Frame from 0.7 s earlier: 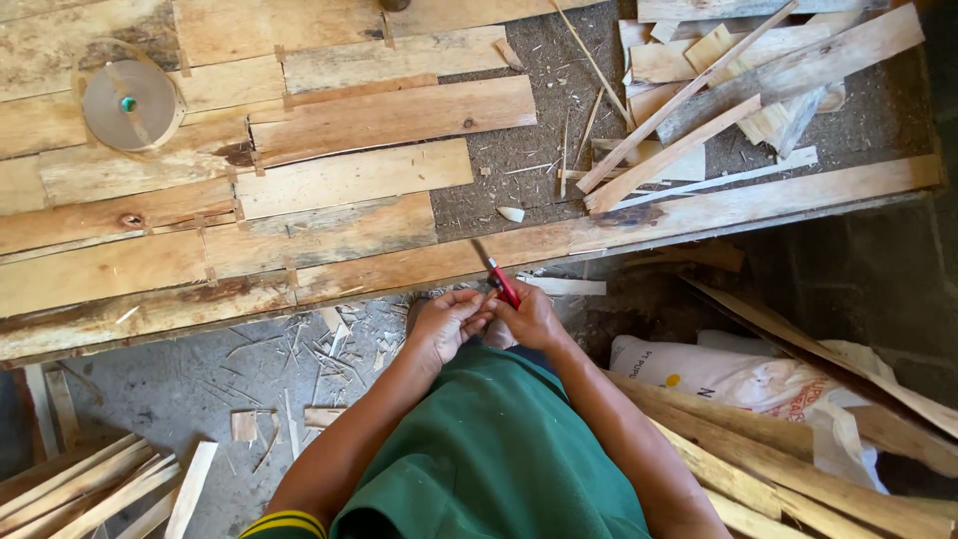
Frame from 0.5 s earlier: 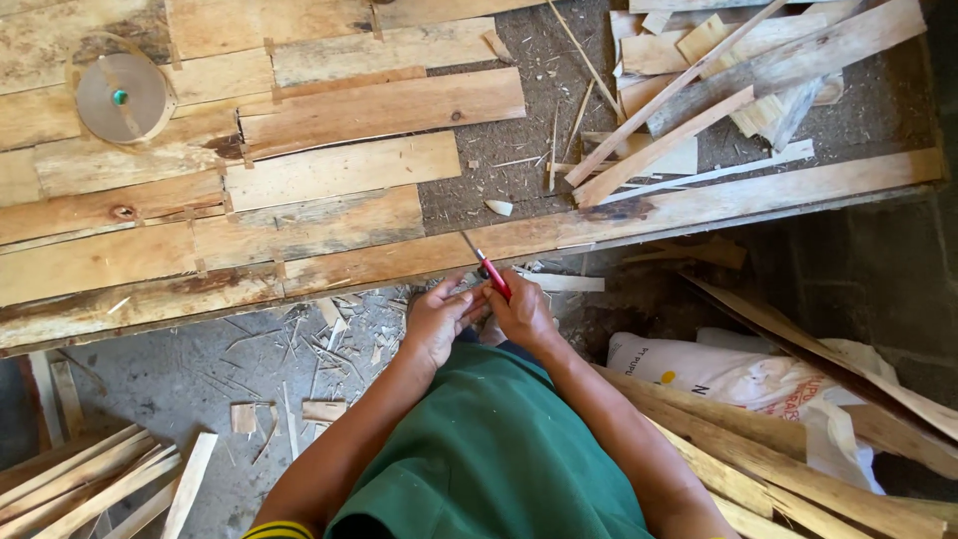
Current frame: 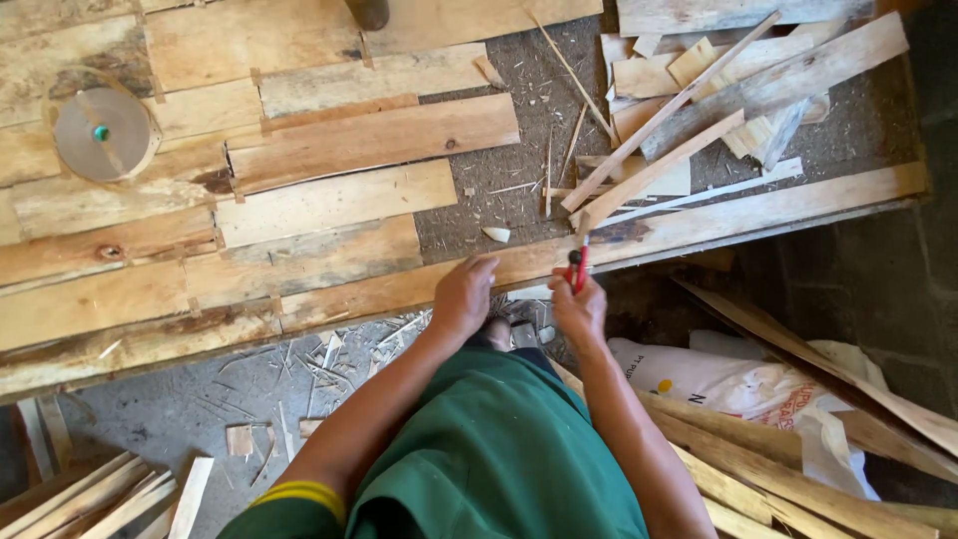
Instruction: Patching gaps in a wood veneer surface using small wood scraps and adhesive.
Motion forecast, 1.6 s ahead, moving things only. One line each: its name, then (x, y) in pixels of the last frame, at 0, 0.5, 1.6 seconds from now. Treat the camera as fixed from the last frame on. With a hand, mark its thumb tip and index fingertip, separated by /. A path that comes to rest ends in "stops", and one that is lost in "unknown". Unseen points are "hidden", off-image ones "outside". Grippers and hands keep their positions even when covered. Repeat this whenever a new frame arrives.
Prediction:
red utility knife: (579, 262) (604, 275) (711, 211)
left hand: (490, 279)/(495, 255) (484, 239)/(484, 238) (504, 188)/(509, 188)
right hand: (555, 278)/(554, 275) (576, 282)/(576, 279) (688, 215)/(693, 210)

